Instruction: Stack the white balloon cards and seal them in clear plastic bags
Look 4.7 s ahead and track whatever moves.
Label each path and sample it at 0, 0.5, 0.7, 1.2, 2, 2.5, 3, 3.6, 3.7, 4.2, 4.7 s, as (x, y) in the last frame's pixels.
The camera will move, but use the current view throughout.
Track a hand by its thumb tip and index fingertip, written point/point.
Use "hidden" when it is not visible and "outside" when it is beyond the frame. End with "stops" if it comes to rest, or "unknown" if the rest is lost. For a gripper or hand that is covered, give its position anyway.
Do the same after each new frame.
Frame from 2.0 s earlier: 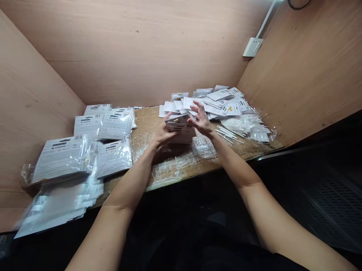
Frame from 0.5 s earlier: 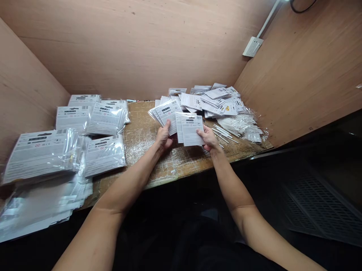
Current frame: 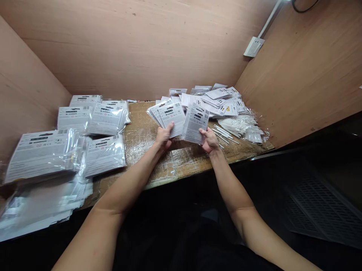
stack of white balloon cards: (181, 120) (182, 122) (183, 125) (161, 116) (178, 116) (171, 128) (195, 156) (178, 131) (177, 128) (181, 126) (178, 124)
left hand: (176, 121)/(173, 121) (181, 126)/(176, 122) (180, 122)/(178, 124) (160, 116)/(163, 119) (172, 119)/(166, 117) (168, 126)/(168, 122) (199, 155)/(199, 151) (180, 128)/(176, 124) (178, 122)/(176, 122) (182, 133)/(170, 115) (180, 134)/(169, 119)
right hand: (196, 130)/(197, 126) (198, 130)/(198, 126) (195, 133)/(196, 128) (208, 141)/(209, 137) (176, 111)/(179, 111) (189, 153)/(192, 127) (202, 128)/(209, 128) (213, 116)/(211, 109) (198, 118)/(197, 113) (185, 131)/(186, 116) (187, 117)/(181, 113)

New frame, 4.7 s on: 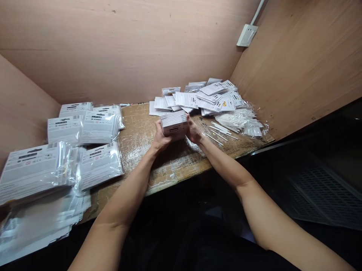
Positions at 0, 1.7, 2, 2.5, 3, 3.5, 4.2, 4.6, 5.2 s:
stack of white balloon cards: (175, 126) (183, 130) (191, 140) (205, 230) (192, 162) (202, 135) (195, 129) stops
left hand: (177, 136)/(165, 121) (186, 139)/(176, 127) (192, 141)/(188, 136) (196, 219)/(201, 192) (192, 171)/(186, 163) (200, 141)/(190, 127) (198, 130)/(190, 128) stops
right hand: (183, 118)/(176, 113) (184, 144)/(183, 132) (194, 153)/(196, 138) (214, 211)/(197, 205) (202, 172)/(201, 168) (202, 145)/(203, 136) (241, 102)/(241, 99) (235, 106)/(239, 107) (249, 94)/(252, 93)

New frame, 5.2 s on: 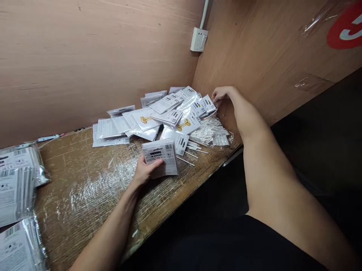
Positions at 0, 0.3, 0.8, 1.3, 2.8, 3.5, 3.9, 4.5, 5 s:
stack of white balloon cards: (161, 157) (148, 152) (96, 267) (204, 221) outside (185, 239) (176, 240) (126, 204) (119, 207)
clear plastic bag: (217, 104) (221, 89) (156, 181) (144, 205) (164, 212) (166, 216) (160, 207) (114, 160) (111, 171)
left hand: (163, 161)/(156, 155) (148, 153)/(146, 148) outside/(91, 256) (159, 239)/(163, 245) (161, 238)/(165, 236) (159, 251)/(163, 242) (147, 262)/(143, 240) (96, 225)/(107, 220) (107, 230)/(71, 216)
right hand: (212, 103)/(214, 102) (222, 78)/(221, 78) (163, 192)/(168, 181) (207, 230)/(205, 212) outside/(188, 263) (188, 242)/(182, 211) (182, 236)/(180, 207) (123, 203)/(134, 182) (124, 210)/(133, 181)

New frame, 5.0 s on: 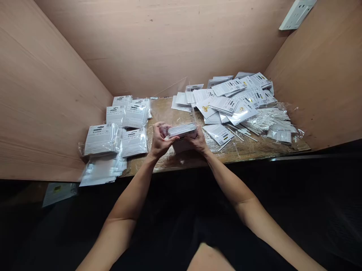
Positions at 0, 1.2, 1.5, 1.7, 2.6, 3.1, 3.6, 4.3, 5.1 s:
stack of white balloon cards: (183, 136) (182, 148) (184, 147) (183, 145) (190, 139) (188, 137) (188, 136) (188, 130) (118, 104)
clear plastic bag: (183, 117) (181, 148) (183, 147) (182, 145) (191, 146) (189, 146) (187, 145) (188, 137) (118, 104)
left hand: (178, 140)/(165, 127) (177, 150)/(174, 143) (178, 153)/(176, 143) (175, 150)/(171, 143) (190, 138)/(191, 129) (196, 146)/(195, 132) (197, 145)/(195, 132) (194, 139)/(196, 125) (173, 174)/(184, 163)
right hand: (184, 139)/(191, 129) (189, 153)/(189, 140) (191, 153)/(190, 139) (189, 150)/(189, 142) (200, 152)/(202, 142) (191, 170)/(188, 168) (195, 169)/(190, 170) (186, 157)/(186, 158) (222, 177)/(216, 171)

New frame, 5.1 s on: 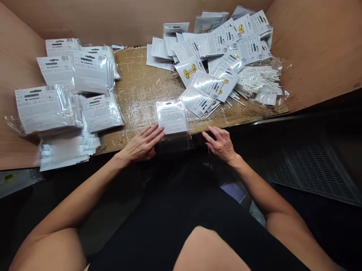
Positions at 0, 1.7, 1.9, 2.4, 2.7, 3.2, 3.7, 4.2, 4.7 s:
small stack of white printed cards: (197, 100) (197, 100) (197, 100) (209, 88) (181, 71) (173, 82) (177, 91) (177, 83) (177, 93)
left hand: (158, 145)/(169, 132) (167, 91)/(171, 89) (189, 105)/(196, 90) (197, 89)/(198, 77) (178, 78)/(173, 72) (174, 89)/(170, 84) (176, 95)/(174, 89) (168, 83)/(169, 85) (178, 102)/(176, 92)
right hand: (208, 142)/(203, 137) (235, 118)/(234, 121) (221, 92)/(224, 89) (224, 76)/(231, 79) (213, 85)/(220, 85) (182, 87)/(188, 84) (215, 81)/(231, 68) (196, 81)/(201, 80) (179, 100)/(185, 87)

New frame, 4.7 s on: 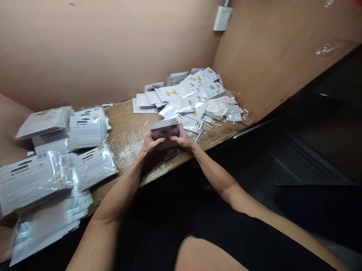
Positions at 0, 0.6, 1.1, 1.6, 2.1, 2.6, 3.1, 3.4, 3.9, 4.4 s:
small stack of white printed cards: (165, 134) (203, 146) (220, 129) (214, 136) stops
bunch of gold balloon cards: hidden (178, 124) (177, 128) (173, 134) (170, 140) (162, 127) (139, 120) (125, 119) (152, 122) (204, 151)
left hand: (167, 138)/(163, 130) (193, 144)/(188, 140) (176, 126)/(171, 118) (173, 134)/(167, 129) (163, 132)/(163, 130) (162, 129)/(157, 123) (139, 122)/(130, 118) (123, 122)/(126, 118) (149, 120)/(147, 117) (205, 153)/(204, 144)
right hand: (167, 136)/(170, 124) (202, 147)/(196, 144) (217, 128)/(219, 127) (188, 124)/(180, 116) (180, 138)/(178, 134) (198, 107)/(207, 100) (161, 117)/(169, 111) (160, 122)/(161, 124) (169, 123)/(168, 126) (217, 128)/(222, 134)

